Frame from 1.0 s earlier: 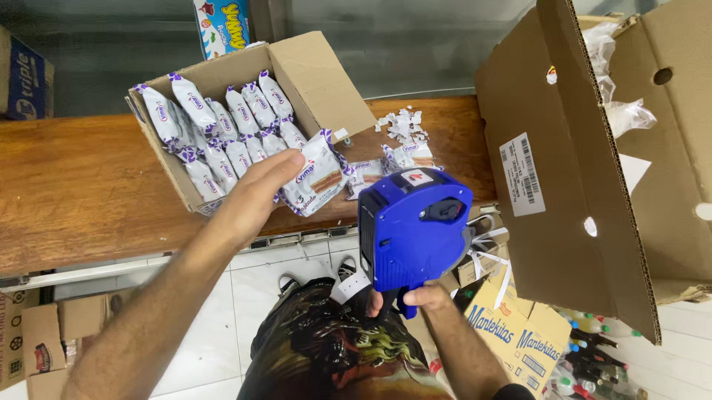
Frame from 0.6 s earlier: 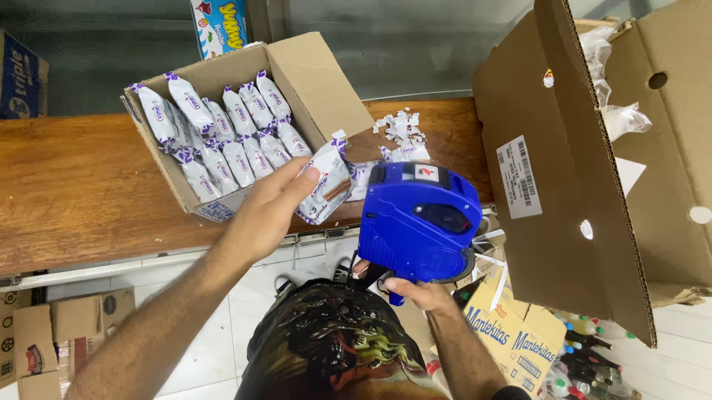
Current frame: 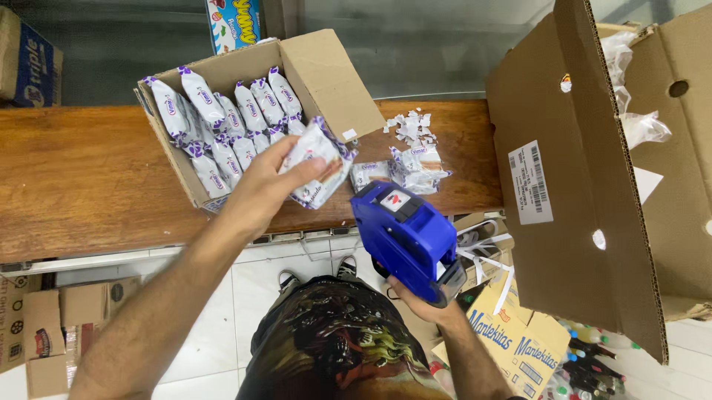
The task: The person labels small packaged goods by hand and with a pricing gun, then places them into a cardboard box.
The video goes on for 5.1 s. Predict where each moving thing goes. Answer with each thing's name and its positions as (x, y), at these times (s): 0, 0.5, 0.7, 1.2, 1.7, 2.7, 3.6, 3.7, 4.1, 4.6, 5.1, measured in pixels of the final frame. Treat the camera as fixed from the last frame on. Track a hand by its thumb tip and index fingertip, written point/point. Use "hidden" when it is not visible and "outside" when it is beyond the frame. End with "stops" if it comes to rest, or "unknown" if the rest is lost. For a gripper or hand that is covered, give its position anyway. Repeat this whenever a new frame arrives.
blue pricing gun: (406, 236) (404, 236) (408, 237) (466, 228) (469, 237) (413, 232) (415, 241) (414, 241) (408, 235) (405, 234) (402, 228)
white and purple snack packet: (317, 164) (245, 111) (233, 112) (255, 101) (255, 101) (255, 101) (255, 101) (255, 101) hidden hidden hidden
white and purple snack packet: (370, 176) (370, 176) (370, 176) (390, 177) (371, 191) (322, 163) (282, 98) (280, 96) (274, 111) (265, 108) (252, 114)
left hand: (308, 148)/(324, 144) (226, 102)/(258, 96) (219, 107)/(215, 117) (370, 189)/(375, 178) (371, 217)/(357, 177) (323, 194)/(318, 126) (248, 121)/(285, 91) (255, 95)/(287, 88) (270, 97)/(301, 88) (242, 108)/(267, 104) (258, 105)/(244, 105)
right hand: (397, 282)/(388, 269) (389, 280)/(378, 268) (391, 280)/(380, 265) (417, 262)/(420, 256) (427, 269)/(432, 265) (403, 282)/(400, 263) (402, 286)/(391, 274) (402, 287)/(392, 276) (398, 284)/(387, 273) (396, 281)/(385, 273) (390, 277)/(380, 270)

